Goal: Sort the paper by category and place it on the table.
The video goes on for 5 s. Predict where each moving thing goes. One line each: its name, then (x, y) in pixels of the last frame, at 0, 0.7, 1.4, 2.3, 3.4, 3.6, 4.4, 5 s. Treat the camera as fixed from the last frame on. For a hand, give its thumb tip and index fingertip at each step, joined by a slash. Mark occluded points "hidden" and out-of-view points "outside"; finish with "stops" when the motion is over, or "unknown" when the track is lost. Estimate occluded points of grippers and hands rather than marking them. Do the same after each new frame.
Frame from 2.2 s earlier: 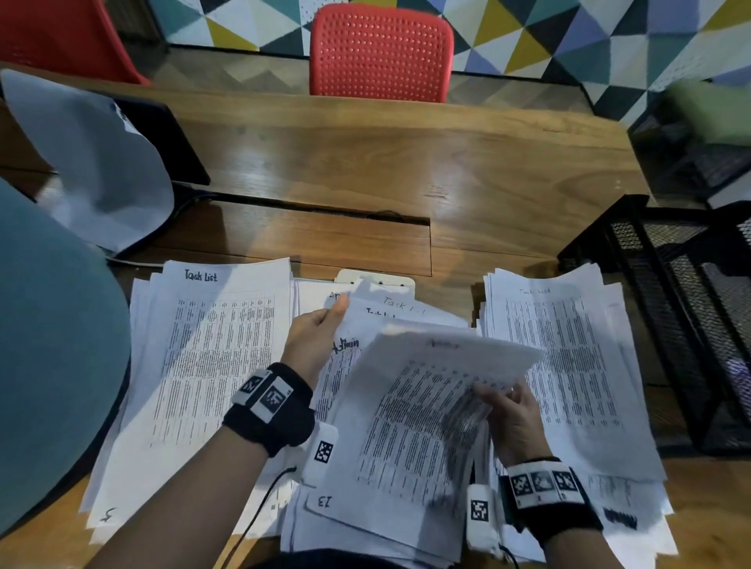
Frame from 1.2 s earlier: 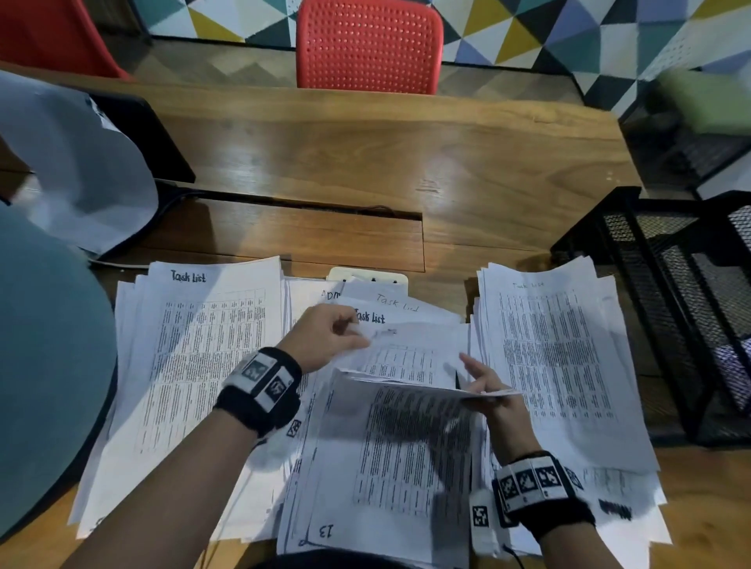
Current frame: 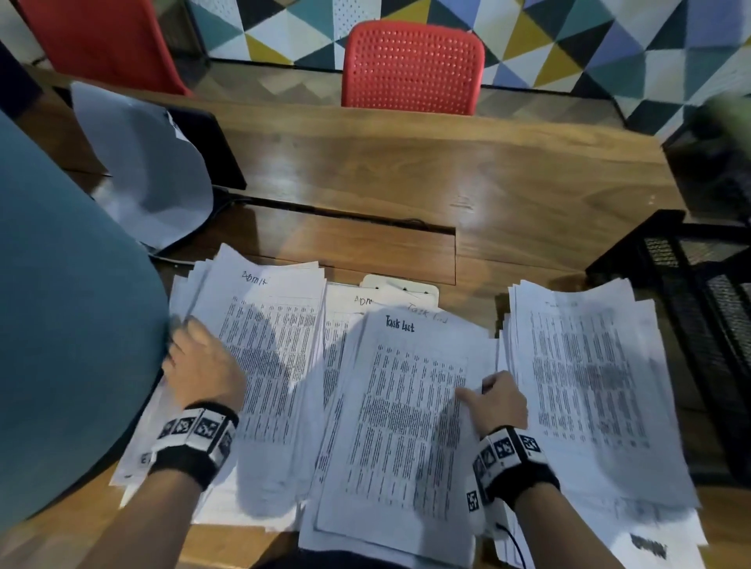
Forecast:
Admin sheets marked 13: (261, 375) (240, 363) stops
bunch of Task List sheets: (405, 422) (419, 416) (432, 391) (420, 431) (413, 435) (407, 447) (409, 436) (411, 438)
left hand: (223, 367)/(197, 334) (370, 342)/(363, 332) (392, 319)/(389, 292) (373, 330)/(368, 309) (387, 338)/(395, 364) (367, 310)/(371, 326) (386, 345)/(369, 324) (363, 333)/(374, 348)
right hand: (457, 385)/(482, 387) (472, 382)/(482, 398) (505, 381)/(498, 395) (510, 404)/(514, 423) (492, 413)/(502, 391) (475, 415)/(474, 400) (495, 416)/(488, 406) (498, 399)/(495, 406)

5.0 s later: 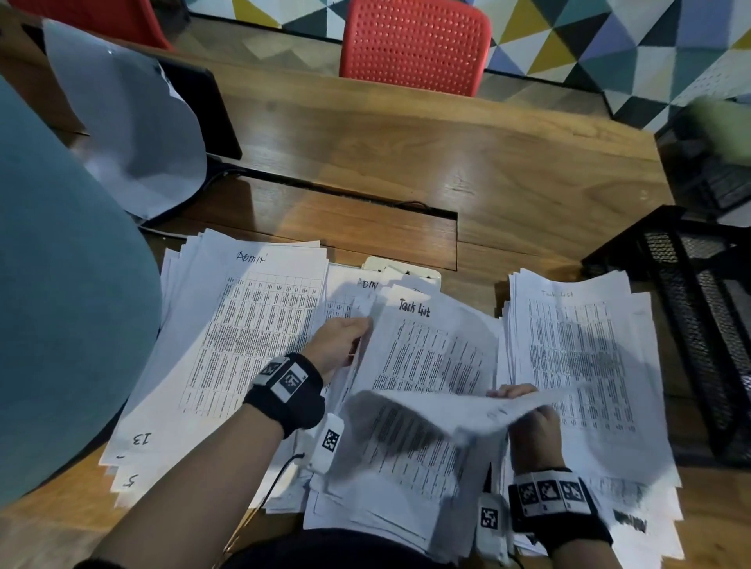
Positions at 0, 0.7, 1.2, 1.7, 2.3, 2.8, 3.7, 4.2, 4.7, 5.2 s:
bunch of Task List sheets: (420, 422) (419, 423) (421, 437) (427, 427) (431, 406) (576, 384) (580, 400) stops
few Admin sheets: hidden hidden (414, 352) (366, 340) (354, 362) (399, 413) (419, 353) (272, 296) (402, 331) (249, 356)
few Task List sheets: hidden hidden hidden hidden hidden hidden (397, 509) (397, 509) (399, 454) (399, 416)
left hand: (368, 317)/(377, 332) (390, 330)/(380, 336) (378, 316)/(364, 318) (364, 310)/(358, 330) (365, 330)/(361, 344) (372, 358)/(358, 364) (378, 346)/(367, 345) (247, 322)/(254, 318) (364, 334)/(343, 318) (189, 376)/(170, 345)

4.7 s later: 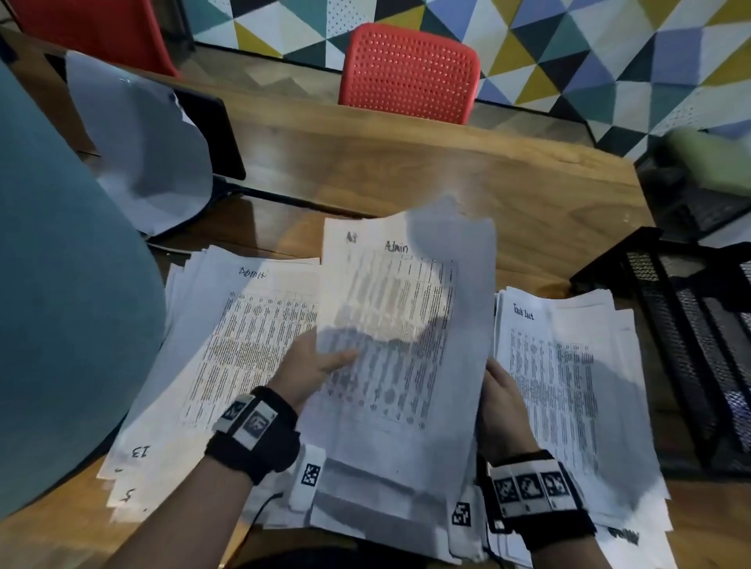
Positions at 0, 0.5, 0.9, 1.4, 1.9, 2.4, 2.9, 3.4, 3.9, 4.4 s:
few Admin sheets: (399, 340) (248, 368) (227, 355) stops
few Task List sheets: (395, 466) (396, 428) (403, 421) (430, 397) (505, 412) (548, 387) (591, 382) hidden hidden hidden
single Task List sheet: hidden hidden hidden hidden (391, 393) (424, 393) (489, 369) (570, 394) stops
stack of ADMIN papers: hidden hidden hidden hidden (348, 325) (348, 325) (348, 325) (348, 325) (373, 394) (420, 416)
left hand: (362, 345)/(341, 330) (187, 387)/(170, 356) (325, 351)/(304, 312) (359, 337)/(362, 351) (378, 367)/(358, 348) (386, 357)/(379, 373) (373, 359)/(360, 351) (375, 382)/(335, 345) (360, 365)/(336, 343) (379, 358)/(372, 353)
right hand: (465, 359)/(453, 350) (429, 400)/(473, 398) (461, 393)/(461, 395) (506, 391)/(495, 382) (556, 398)/(574, 387) (509, 380)/(539, 369) (535, 386)/(532, 400) (438, 382)/(456, 370) (397, 391)/(400, 381) (473, 384)/(485, 372)

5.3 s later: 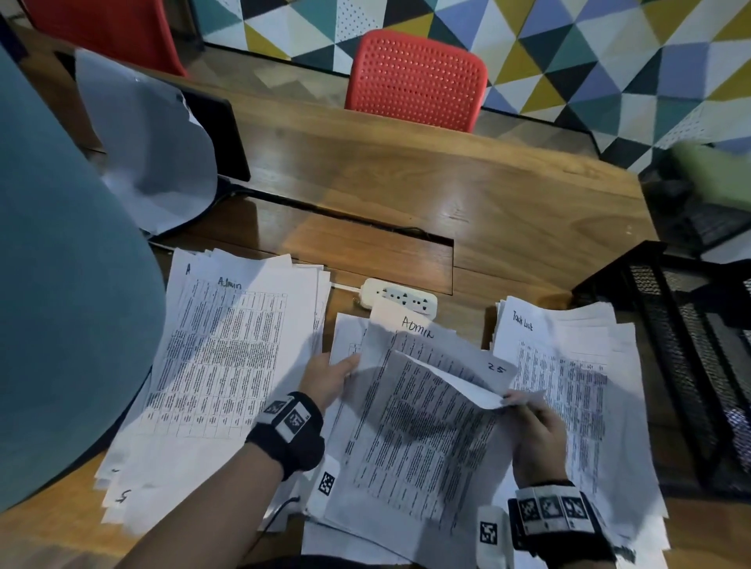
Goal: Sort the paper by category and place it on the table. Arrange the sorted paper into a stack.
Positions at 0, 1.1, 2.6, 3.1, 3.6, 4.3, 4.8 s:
few Admin sheets: (223, 358) (223, 358) (223, 358) (223, 358) (203, 333) hidden hidden
stack of ADMIN papers: (417, 434) (414, 436) (412, 442) (401, 425) (306, 399) (251, 383) (331, 442)
left hand: (359, 352)/(357, 357) (372, 332)/(372, 344) (374, 310)/(368, 336) (377, 375)/(375, 354) (226, 383)/(179, 380) (204, 402)/(173, 408) (233, 400)/(180, 386)

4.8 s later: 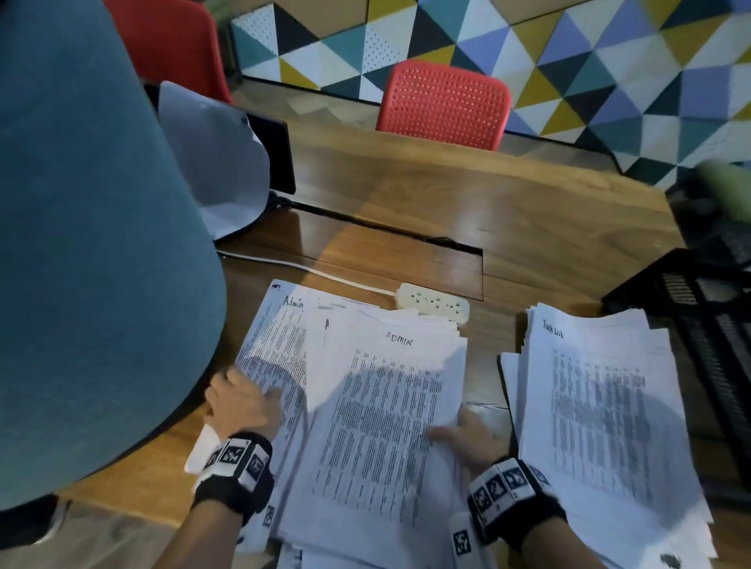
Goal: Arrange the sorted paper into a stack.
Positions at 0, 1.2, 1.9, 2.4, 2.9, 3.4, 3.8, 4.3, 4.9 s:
stack of ADMIN papers: (375, 428) (424, 297) (421, 304) (432, 303) (409, 248) (437, 273) (423, 304) (422, 310) (422, 296)
left hand: (282, 389)/(235, 374) (382, 313)/(377, 270) (386, 304)/(375, 263) (385, 295)/(373, 260) (368, 259)/(363, 233) (340, 272)/(334, 249) (355, 257)/(347, 256) (344, 220)/(340, 228) (345, 259)/(341, 238)
right hand: (422, 430)/(431, 418) (474, 320)/(477, 303) (462, 325)/(500, 292) (466, 320)/(480, 301) (462, 369)/(468, 364) (527, 319)/(541, 300) (503, 336)/(527, 315) (526, 334)/(527, 324) (505, 346)/(543, 306)

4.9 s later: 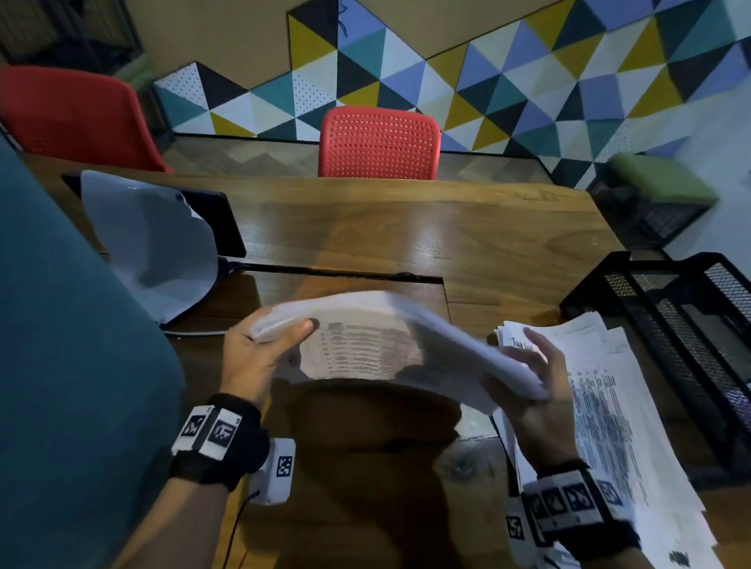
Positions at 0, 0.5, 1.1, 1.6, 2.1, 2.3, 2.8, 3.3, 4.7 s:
stack of ADMIN papers: (393, 352) (401, 368) (401, 355) (402, 347) (399, 356) (408, 365) (432, 359) (424, 311) (425, 327)
left hand: (308, 329)/(301, 309) (318, 343)/(308, 319) (314, 287)/(314, 302) (344, 312)/(337, 304) (322, 336)/(310, 318) (331, 348)/(330, 338) (400, 278)/(406, 248) (389, 359)/(375, 330) (392, 278)/(373, 268)
right hand: (483, 384)/(509, 339) (471, 395)/(485, 365) (494, 363)/(499, 332) (501, 362)/(497, 332) (477, 371)/(493, 352) (484, 380)/(517, 330) (473, 342)/(482, 366) (445, 361)/(459, 338) (468, 333)/(471, 328)

